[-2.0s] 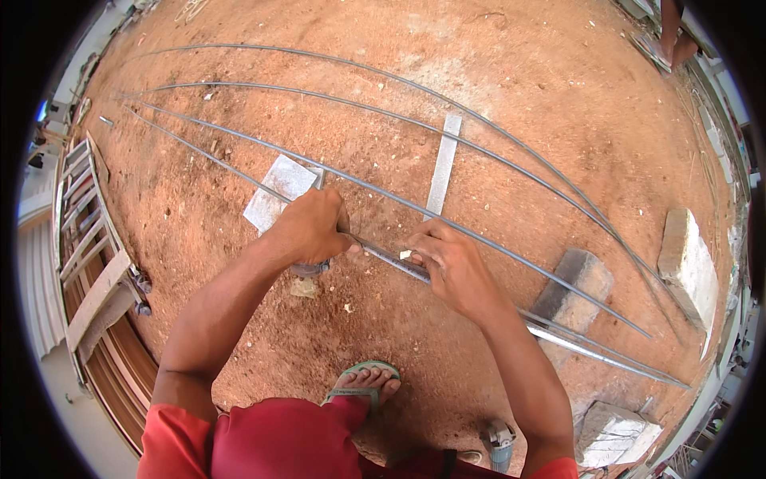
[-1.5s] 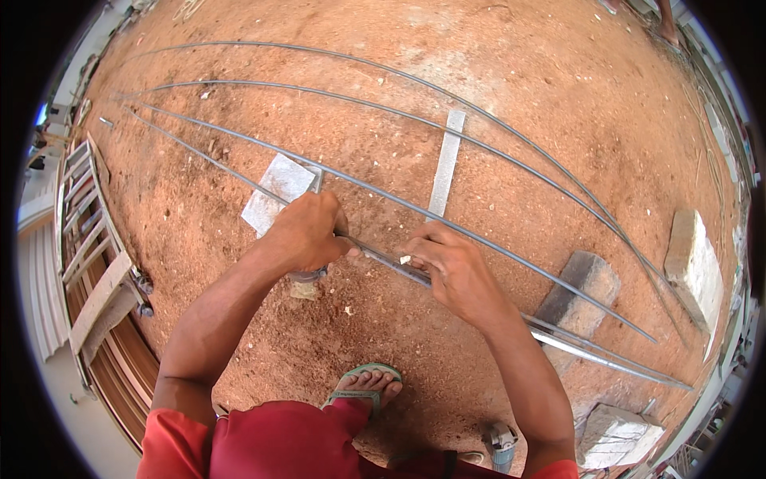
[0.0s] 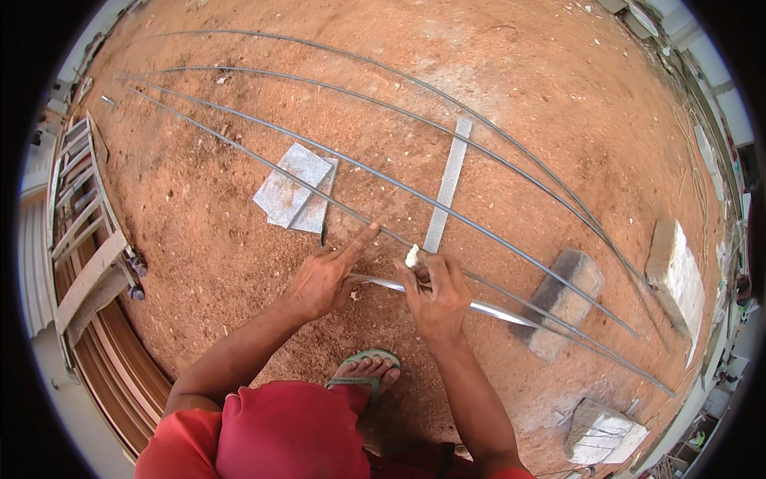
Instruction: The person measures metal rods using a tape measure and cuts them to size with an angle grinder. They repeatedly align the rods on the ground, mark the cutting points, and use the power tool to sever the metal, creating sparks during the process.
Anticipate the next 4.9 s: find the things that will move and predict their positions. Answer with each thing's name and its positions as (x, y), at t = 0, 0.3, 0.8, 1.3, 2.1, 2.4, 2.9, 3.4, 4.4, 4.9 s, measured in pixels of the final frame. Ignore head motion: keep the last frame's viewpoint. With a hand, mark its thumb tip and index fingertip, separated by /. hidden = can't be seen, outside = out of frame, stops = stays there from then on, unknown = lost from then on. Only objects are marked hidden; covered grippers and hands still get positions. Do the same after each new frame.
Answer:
tape measure: (326, 295) (324, 292) (316, 304) (297, 337) (419, 393) (400, 380) (396, 386) (407, 377) (334, 316) (305, 288)
white chalk piece: (412, 255) (410, 256) (409, 275) (427, 307) stops
left hand: (355, 286)/(369, 222) (355, 284)/(370, 223) (350, 298)/(365, 268) (341, 347)/(324, 346) (462, 403)/(445, 393) (440, 392)/(423, 376) (431, 387)/(416, 374) (420, 379)/(414, 366) (470, 381)/(479, 350) (335, 300)/(340, 279)
right hand: (402, 266)/(419, 259) (399, 267)/(416, 262) (402, 284)/(419, 268) (439, 383)/(444, 359) (527, 425)/(532, 421) (524, 417)/(533, 408) (522, 405)/(536, 399) (514, 397)/(529, 390) (516, 393)/(522, 378) (473, 455)/(501, 434)

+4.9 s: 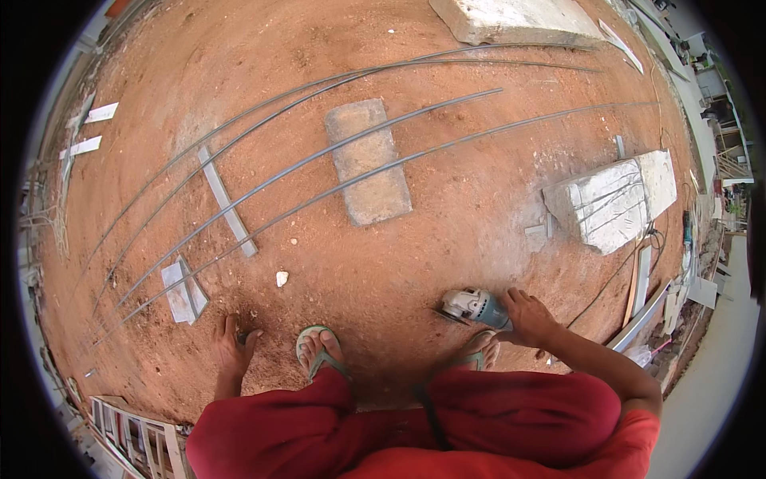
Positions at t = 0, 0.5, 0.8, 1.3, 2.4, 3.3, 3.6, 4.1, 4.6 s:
teal angle grinder: (485, 309) (482, 307) (483, 308) (484, 303) (537, 207) (526, 304) (514, 284) (508, 267) (501, 279)
tape measure: (239, 339) (227, 365) stops
steel rod: (213, 218) (229, 204) (188, 191) (200, 182) (191, 188) stops
left hand: (253, 329)/(239, 314) (251, 194)/(247, 192) (192, 190)/(190, 191) (216, 180)/(216, 174) (480, 290)/(516, 279) (482, 361)/(481, 340) (472, 346)/(469, 324) (482, 323)/(473, 290) (338, 278)/(333, 271)
right hand: (496, 339)/(502, 298) (494, 333)/(493, 290) (493, 333)/(496, 292) (492, 329)/(494, 291) (575, 242)/(533, 224) (563, 335)/(530, 283) (550, 309)/(515, 265) (547, 268)/(507, 239) (486, 290)/(489, 272)

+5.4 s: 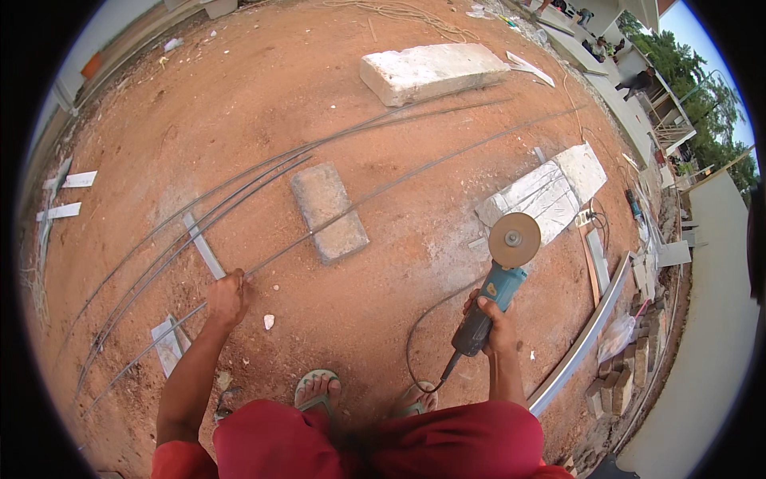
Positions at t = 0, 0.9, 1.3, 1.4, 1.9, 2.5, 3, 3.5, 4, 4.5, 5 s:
teal angle grinder: (496, 287) (416, 217) (415, 217) (415, 216) (416, 215) stops
long steel rod: (230, 285) (256, 280) stops
left hand: (247, 279)/(241, 282) (300, 253)/(296, 255) stops
right hand: (480, 300)/(482, 288) (410, 242)/(416, 223) (414, 244)/(417, 223) (414, 243)/(418, 222) (418, 242)/(420, 217) (416, 242)/(418, 219) (416, 242)/(419, 226) (416, 241)/(421, 228) stops

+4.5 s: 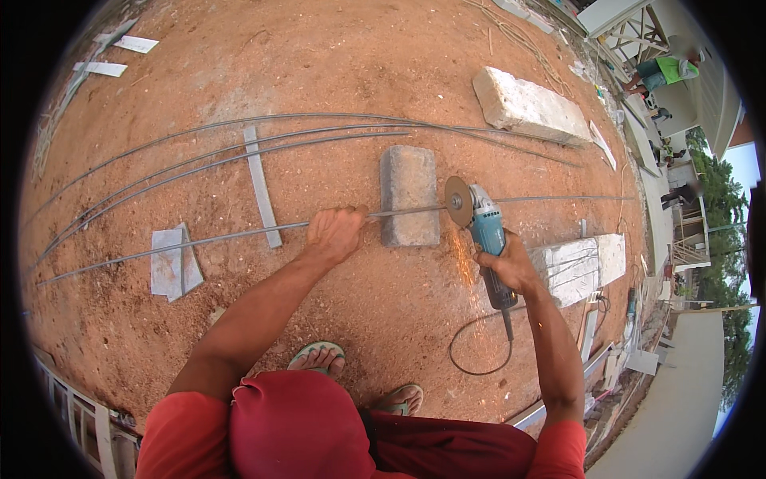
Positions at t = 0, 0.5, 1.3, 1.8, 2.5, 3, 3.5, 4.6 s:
teal angle grinder: (488, 234) (489, 234) (487, 234) (487, 234) (489, 238) (540, 277) (581, 290) (597, 279)
long steel rod: (302, 224) (302, 224) (301, 224) (302, 225) (301, 225) (289, 224) (280, 222) (275, 224)
left hand: (356, 224)/(354, 222) (357, 225)/(355, 222) (359, 224)/(354, 222) (358, 225)/(353, 222) (357, 225)/(354, 221) (351, 219)/(345, 216) (346, 212)/(339, 213) (341, 212)/(336, 207)
right hand: (479, 256)/(484, 246) (480, 257)/(484, 248) (479, 258)/(483, 249) (480, 258)/(485, 246) (482, 262)/(492, 240) (491, 287)/(508, 264) (532, 287)/(552, 278) (576, 268)/(574, 277)

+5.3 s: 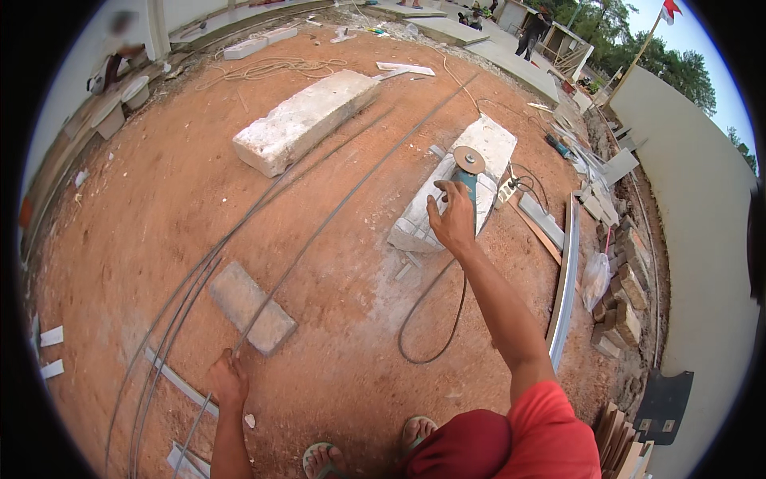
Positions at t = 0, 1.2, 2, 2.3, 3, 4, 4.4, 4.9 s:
long steel rod: (207, 401) (52, 331) (181, 404) hidden (163, 425) (146, 353) (174, 348) (210, 341)
steel rod length: hidden hidden hidden hidden hidden (295, 245) (269, 304) (304, 276)
left hand: (234, 355)/(232, 359) (46, 261)/(53, 288) (188, 374)/(188, 384) unknown
right hand: (430, 200)/(441, 185) (292, 54)/(301, 50) (302, 221)/(306, 215) (229, 35)/(236, 33) (272, 253)/(276, 247) (257, 295)/(252, 281) (230, 367)/(223, 363) (205, 418)/(195, 412)

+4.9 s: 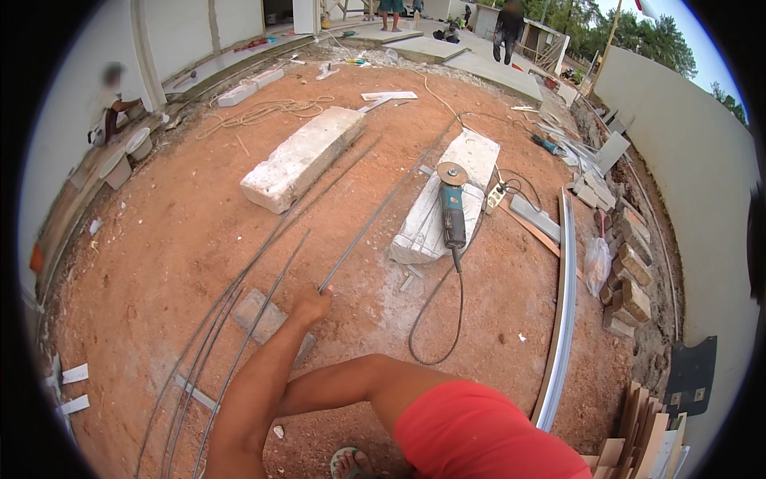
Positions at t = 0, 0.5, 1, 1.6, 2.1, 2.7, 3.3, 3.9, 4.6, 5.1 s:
long steel rod: (237, 362) (218, 369) (222, 396) (197, 450) outside (224, 431) (203, 456) (205, 461) (202, 451) (195, 447)
steel rod length: (318, 297) (263, 310) (257, 354) (220, 413) (222, 452) (239, 415) (222, 440) (223, 447) (231, 458) (232, 451)
left hand: (328, 289)/(316, 296) (238, 359)/(223, 362) outside outside outside outside outside outside outside (187, 464)/(192, 461)
right hand: (236, 432)/(226, 428) (288, 437)/(276, 432) (314, 259)/(305, 245) (249, 351)/(246, 335) (225, 431)/(219, 425) (228, 414)/(226, 411) (230, 412)/(225, 413) (233, 409)/(229, 411) (243, 412)/(239, 409) (245, 351)/(235, 343)

